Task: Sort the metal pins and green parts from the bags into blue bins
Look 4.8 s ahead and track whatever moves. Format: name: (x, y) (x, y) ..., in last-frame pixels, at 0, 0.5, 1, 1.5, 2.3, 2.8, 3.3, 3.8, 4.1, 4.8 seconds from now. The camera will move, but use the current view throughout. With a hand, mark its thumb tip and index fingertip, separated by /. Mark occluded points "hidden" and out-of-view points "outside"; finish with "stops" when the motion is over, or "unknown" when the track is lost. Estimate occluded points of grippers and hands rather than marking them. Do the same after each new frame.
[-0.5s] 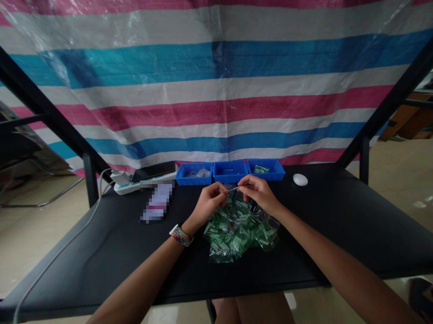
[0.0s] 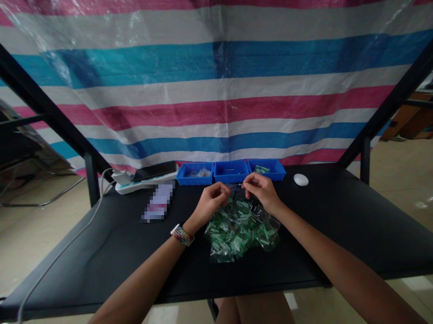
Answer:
small clear bag of metal pins: (235, 189) (233, 187) (230, 191) (231, 187) (229, 190) (232, 186) (228, 190) (225, 183) (202, 173) hidden
left hand: (230, 194)/(229, 195) (227, 189)/(227, 194) (225, 189)/(225, 193) (228, 190)/(225, 193) (227, 186)/(231, 201) (230, 189)/(228, 194) (225, 183)/(225, 201) (219, 180)/(221, 182) (200, 174)/(202, 173) (195, 177)/(203, 171)
right hand: (242, 183)/(246, 183) (244, 183)/(241, 182) (240, 189)/(236, 190) (235, 190)/(235, 188) (235, 191)/(231, 190) (241, 184)/(237, 177) (235, 191)/(232, 190) (237, 192)/(232, 179) (232, 201)/(229, 204) (235, 198)/(230, 202)

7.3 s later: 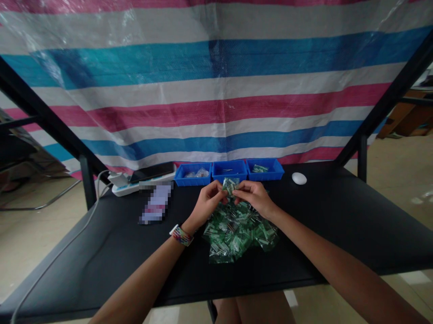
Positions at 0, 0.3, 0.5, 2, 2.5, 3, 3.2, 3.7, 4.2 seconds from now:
small bag of green parts: (229, 187) (229, 189) (230, 189) (230, 190) (244, 175) (259, 170) stops
small bag of green parts: hidden hidden hidden hidden (258, 194) (258, 194) (258, 194) (256, 192) (236, 182)
left hand: (229, 190)/(224, 196) (224, 187)/(223, 198) (224, 186)/(222, 202) (229, 188)/(229, 190) (227, 187)/(228, 184) (222, 194)/(228, 189) (225, 196)/(231, 190) (226, 198)/(232, 195) (233, 194)/(232, 194)
right hand: (231, 193)/(236, 194) (232, 193)/(233, 192) (234, 190)/(232, 190) (233, 191)/(233, 190) (248, 175)/(247, 174) (265, 172)/(262, 168) (256, 183)/(261, 185) (260, 196)/(263, 194) (241, 184)/(244, 192)

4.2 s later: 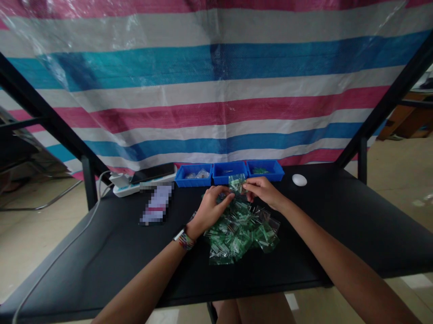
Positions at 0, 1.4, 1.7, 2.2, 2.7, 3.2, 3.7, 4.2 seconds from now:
small bag of green parts: (237, 184) (235, 187) (232, 190) (234, 191) (232, 191) (229, 191) (232, 189) (268, 161)
left hand: (233, 195)/(232, 195) (232, 192)/(228, 204) (225, 185)/(229, 205) (228, 189)/(228, 199) (227, 188)/(223, 196) (226, 186)/(230, 201) (229, 189)/(230, 197) (224, 195)/(228, 191)
right hand: (242, 185)/(244, 194) (234, 192)/(234, 191) (236, 191)/(232, 184) (242, 188)/(234, 182) (234, 192)/(237, 192) (236, 191)/(232, 189) (238, 187)/(234, 176) (270, 166)/(267, 164)

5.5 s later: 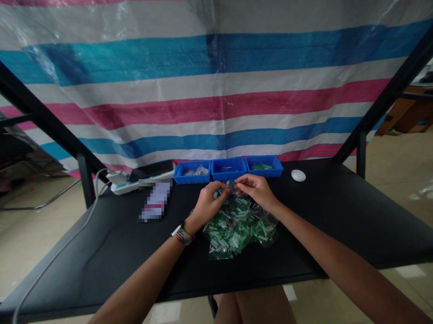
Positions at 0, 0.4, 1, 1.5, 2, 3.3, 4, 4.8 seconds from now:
small clear bag of metal pins: (232, 187) (231, 189) (231, 190) (230, 190) (229, 192) (228, 189) (228, 185) (200, 171)
left hand: (229, 190)/(228, 192) (231, 189)/(228, 195) (227, 186)/(229, 195) (228, 186)/(227, 191) (225, 187)/(225, 192) (220, 180)/(221, 194) (225, 183)/(224, 187) (199, 174)/(205, 169)
right hand: (236, 185)/(235, 183) (233, 191)/(233, 187) (234, 189)/(234, 190) (232, 191)/(234, 188) (231, 192)/(231, 191) (234, 187)/(231, 184) (238, 185)/(230, 184) (231, 201)/(224, 199)

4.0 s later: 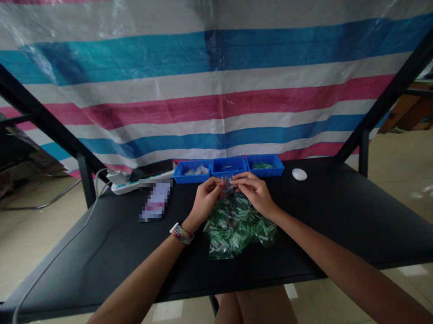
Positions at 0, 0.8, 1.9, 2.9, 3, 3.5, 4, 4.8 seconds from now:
small clear bag of metal pins: (228, 184) (200, 170) hidden hidden hidden hidden hidden hidden
small clear bag of metal pins: hidden (226, 188) (232, 192) (228, 189) (228, 188) (230, 188) (230, 190) (215, 175)
left hand: (225, 183)/(224, 187) (199, 173)/(205, 168) (224, 191)/(231, 190) (221, 181)/(224, 199) (221, 181)/(225, 196) (227, 186)/(224, 189) (227, 185)/(225, 187) (211, 176)/(207, 177)
right hand: (238, 184)/(230, 184) (231, 201)/(224, 198) (239, 194)/(230, 185) (235, 186)/(233, 185) (235, 186)/(233, 184) (236, 186)/(233, 173) (235, 184)/(233, 184) (233, 196)/(228, 187)

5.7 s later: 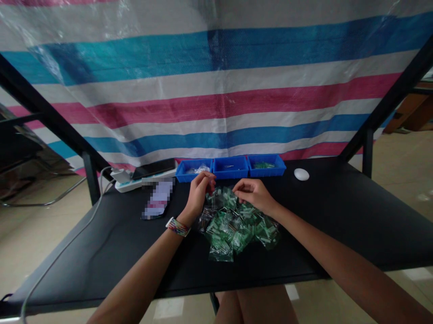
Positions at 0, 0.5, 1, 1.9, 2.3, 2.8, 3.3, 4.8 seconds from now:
small bag of green parts: (230, 198) (233, 181) (230, 185) (231, 182) (228, 181) (231, 185) (270, 156) (265, 164)
small bag of green parts: hidden hidden hidden hidden hidden hidden (252, 193) (229, 186)
left hand: (212, 177)/(214, 179) (228, 184)/(228, 183) (227, 184)/(225, 181) (217, 176)/(226, 194) (228, 184)/(227, 191) (231, 186)/(228, 194) (218, 187)/(223, 185) (222, 178)/(222, 180)
right hand: (233, 194)/(234, 193) (239, 184)/(242, 183) (235, 186)/(237, 185) (240, 182)/(235, 181) (241, 182)/(235, 181) (234, 187)/(233, 184) (271, 158)/(268, 151) (234, 184)/(235, 183)

